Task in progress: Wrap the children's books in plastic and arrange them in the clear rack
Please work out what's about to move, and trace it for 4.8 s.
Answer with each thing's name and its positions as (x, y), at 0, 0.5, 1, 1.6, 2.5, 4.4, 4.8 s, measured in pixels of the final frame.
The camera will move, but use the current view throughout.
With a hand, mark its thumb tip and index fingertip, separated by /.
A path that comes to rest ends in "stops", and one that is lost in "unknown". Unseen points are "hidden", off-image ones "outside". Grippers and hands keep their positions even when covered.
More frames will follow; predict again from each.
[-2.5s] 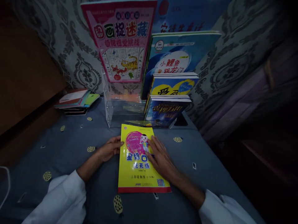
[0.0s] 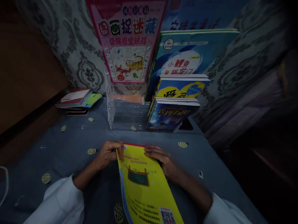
yellow math workbook: (144, 184) (145, 150) (134, 139) (126, 126) outside (118, 4) (118, 20)
left hand: (119, 153)/(120, 161) (111, 128)/(116, 141) (110, 125)/(116, 137) (108, 116)/(114, 125) outside (85, 1)/(100, 27) (91, 17)/(101, 36)
right hand: (147, 165)/(142, 155) (153, 152)/(148, 145) (152, 141)/(145, 139) (141, 121)/(139, 123) outside (140, 17)/(141, 16) (146, 29)/(146, 12)

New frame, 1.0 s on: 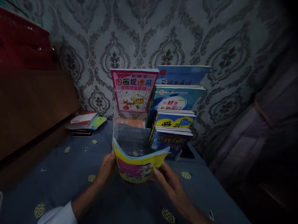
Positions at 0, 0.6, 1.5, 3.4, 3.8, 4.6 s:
yellow math workbook: (138, 165) (130, 151) (132, 61) (131, 74) (130, 80) (134, 76)
left hand: (117, 150)/(120, 162) (116, 141)/(119, 149) (107, 62)/(112, 74) (113, 73)/(117, 80) (115, 79)/(117, 85) (119, 68)/(120, 80)
right hand: (154, 168)/(148, 166) (144, 148)/(142, 150) (152, 73)/(148, 67) (144, 80)/(144, 80) (147, 84)/(147, 77) (152, 60)/(156, 44)

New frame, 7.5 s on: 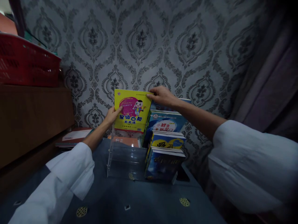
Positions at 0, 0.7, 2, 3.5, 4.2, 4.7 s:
left hand: (124, 105)/(124, 107) (125, 105)/(125, 106) (125, 111)/(122, 107) stops
right hand: (148, 96)/(151, 99) (148, 96)/(149, 99) (146, 94)/(147, 96) (137, 188)/(132, 187) (136, 190)/(133, 196) (136, 191)/(133, 196)

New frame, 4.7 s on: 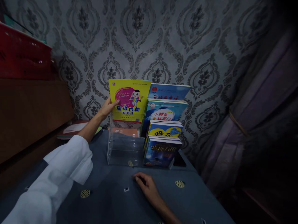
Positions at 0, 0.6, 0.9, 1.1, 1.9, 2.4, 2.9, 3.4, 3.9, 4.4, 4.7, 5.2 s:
left hand: (122, 100)/(120, 94) (124, 98)/(122, 96) (123, 98)/(122, 96) (123, 98)/(122, 97) (121, 97)/(121, 96) (121, 97)/(121, 97) (121, 96)/(121, 95) (120, 97)/(121, 96) (120, 98)/(122, 98) (118, 96)/(119, 95) (106, 96)/(108, 98) (82, 132)/(80, 129)
right hand: (134, 175)/(132, 179) (136, 175)/(132, 178) (143, 168)/(139, 171) (182, 111)/(188, 101) (171, 87)/(175, 88) (170, 87)/(175, 88) (171, 87)/(175, 88) (175, 89)/(180, 89) (176, 89)/(178, 87) (175, 88)/(180, 84) (186, 87)/(195, 80) (126, 193)/(117, 188)

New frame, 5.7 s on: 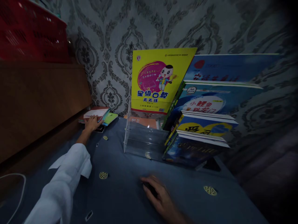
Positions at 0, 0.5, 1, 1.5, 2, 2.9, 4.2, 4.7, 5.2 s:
reddish-brown and white book: (95, 114) (96, 117) (95, 122) (97, 134) (99, 139) (102, 153) (126, 215) (143, 212) (144, 211)
left hand: (103, 120)/(98, 116) (98, 126)/(99, 120) (99, 131)/(101, 126) (102, 146)/(104, 142) (98, 136)/(95, 128) (102, 140)/(101, 136) (130, 177)/(132, 165) (128, 167)/(125, 156) (124, 189)/(128, 175)
right hand: (144, 186)/(138, 182) (144, 186)/(138, 184) (143, 187)/(137, 184) (143, 187)/(138, 184) (143, 187)/(137, 184) (143, 187)/(137, 187) (147, 182)/(141, 178) (155, 186)/(148, 174) (157, 189)/(151, 177)

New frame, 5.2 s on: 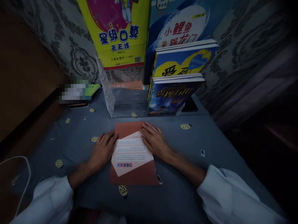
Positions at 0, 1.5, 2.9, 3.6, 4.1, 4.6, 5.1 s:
reddish-brown and white book: (132, 152) (142, 146) (142, 145) (141, 143) (142, 142) stops
left hand: (115, 143)/(118, 134) (129, 129)/(132, 121) (152, 126)/(155, 121) (152, 125)/(155, 120) (155, 136)/(158, 128) (154, 143)/(159, 139) (153, 155)/(160, 151)
right hand: (143, 136)/(138, 130) (150, 128)/(146, 121) (158, 124)/(151, 116) (157, 123)/(150, 116) (158, 123)/(150, 117) (157, 125)/(148, 118) (159, 139)/(148, 131)

